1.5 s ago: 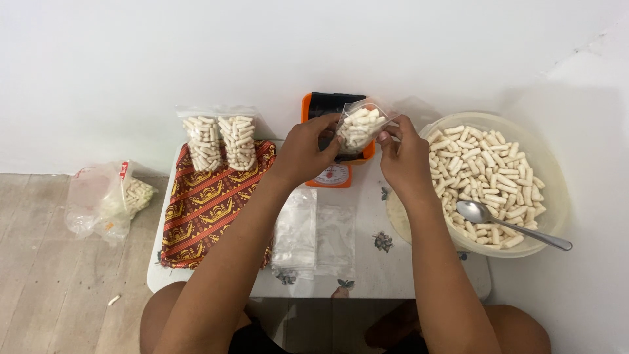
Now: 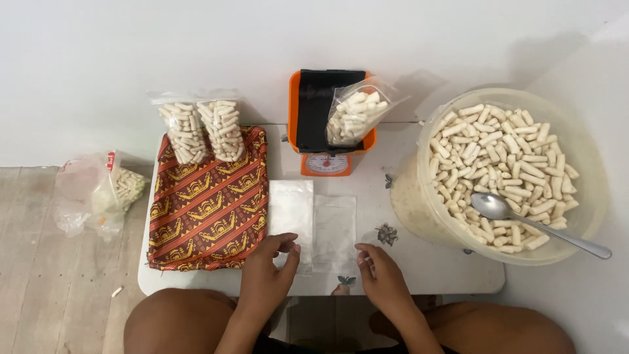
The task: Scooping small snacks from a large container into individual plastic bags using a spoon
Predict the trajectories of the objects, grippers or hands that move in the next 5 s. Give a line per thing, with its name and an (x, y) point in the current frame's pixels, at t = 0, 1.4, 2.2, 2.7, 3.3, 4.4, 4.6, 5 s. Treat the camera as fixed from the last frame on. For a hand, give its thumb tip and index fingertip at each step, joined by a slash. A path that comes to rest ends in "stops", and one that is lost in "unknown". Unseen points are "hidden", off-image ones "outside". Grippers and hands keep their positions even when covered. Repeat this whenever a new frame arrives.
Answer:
clear plastic bag filled with snacks: (357, 115) (348, 212) stops
left hand: (295, 249)/(295, 238) (333, 236)/(338, 213) (351, 247)/(352, 235) (345, 240)/(351, 227) (344, 239)/(340, 221) (341, 227)/(343, 228) stops
right hand: (361, 260)/(355, 248) (356, 238)/(360, 212) (357, 239)/(357, 220) (357, 233)/(359, 212) (358, 232)/(359, 214) (358, 224)/(355, 219) stops

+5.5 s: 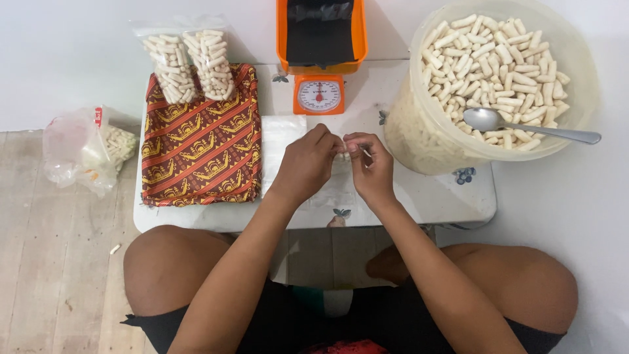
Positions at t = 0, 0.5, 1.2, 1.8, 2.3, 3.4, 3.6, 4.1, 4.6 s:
clear plastic bag filled with snacks: (343, 154) (340, 151) (344, 149) (350, 166) (353, 169) (347, 174) (350, 176) (357, 179) (352, 176)
left hand: (338, 147)/(337, 147) (334, 143)/(332, 143) (331, 142)/(334, 139) (333, 145)/(334, 149) (337, 147)/(338, 149) (341, 160)/(343, 161) (343, 156)/(345, 160) (340, 164)/(342, 164) (340, 165)/(344, 169)
right hand: (351, 141)/(348, 143) (347, 140)/(345, 139) (359, 134)/(349, 133) (357, 138)/(355, 140) (360, 141)/(357, 142) (353, 148)/(352, 151) (351, 145)/(352, 144) (354, 149)/(353, 150) (352, 151)/(356, 157)

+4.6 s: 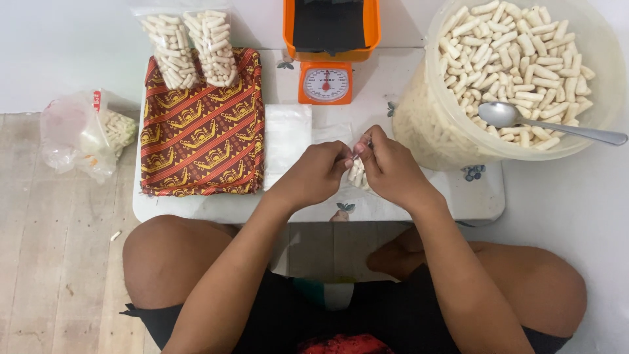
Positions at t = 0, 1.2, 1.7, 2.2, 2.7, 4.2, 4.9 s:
left hand: (347, 160)/(350, 164) (344, 161)/(346, 163) (346, 159)/(347, 164) (350, 158)/(352, 162) (344, 155)/(347, 158) (348, 160)/(347, 161) (347, 156)/(346, 146)
right hand: (360, 146)/(364, 151) (360, 149)/(360, 149) (365, 159)/(362, 153) (363, 162)/(362, 155) (356, 167)/(354, 157) (357, 147)/(354, 156) (357, 157)/(363, 122)

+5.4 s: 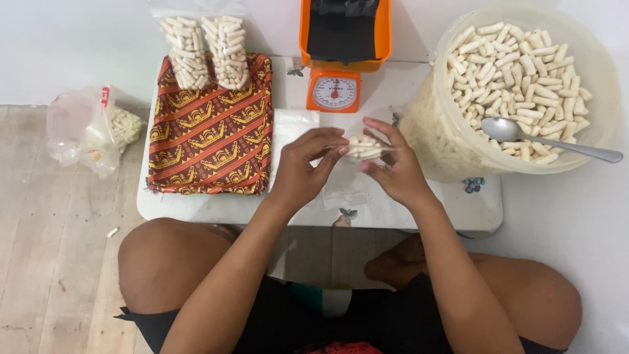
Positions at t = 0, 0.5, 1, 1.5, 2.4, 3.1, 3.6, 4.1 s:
clear plastic bag filled with snacks: (365, 150) (355, 149) (311, 95) (194, 75) (197, 83) (219, 45) stops
empty clear plastic bag: (342, 184) (342, 184) hidden hidden hidden hidden (402, 131) (391, 142)
left hand: (348, 148)/(350, 141) (339, 157)/(341, 136) (269, 121)/(251, 77) (162, 84)/(152, 64) (161, 82)/(151, 63) (228, 72)/(224, 44) (400, 191)/(400, 162) (380, 164)/(391, 156)
right hand: (355, 165)/(367, 125) (354, 162)/(361, 135) (295, 125)/(312, 93) (179, 87)/(195, 66) (190, 82)/(200, 66) (340, 121)/(338, 119) (452, 179)/(447, 171) (469, 150)/(460, 149)

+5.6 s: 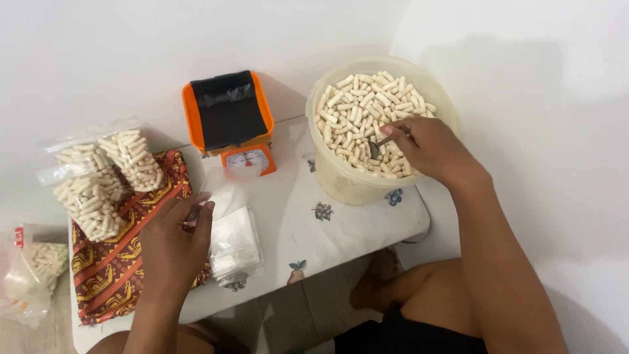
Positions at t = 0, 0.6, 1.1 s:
metal spoon: (389, 139) (393, 132) (385, 110)
left hand: (207, 207)/(208, 197) (221, 206)/(221, 197) (230, 209)/(231, 202)
right hand: (385, 127)/(382, 137) (407, 113)/(397, 125) (391, 101)/(377, 107)

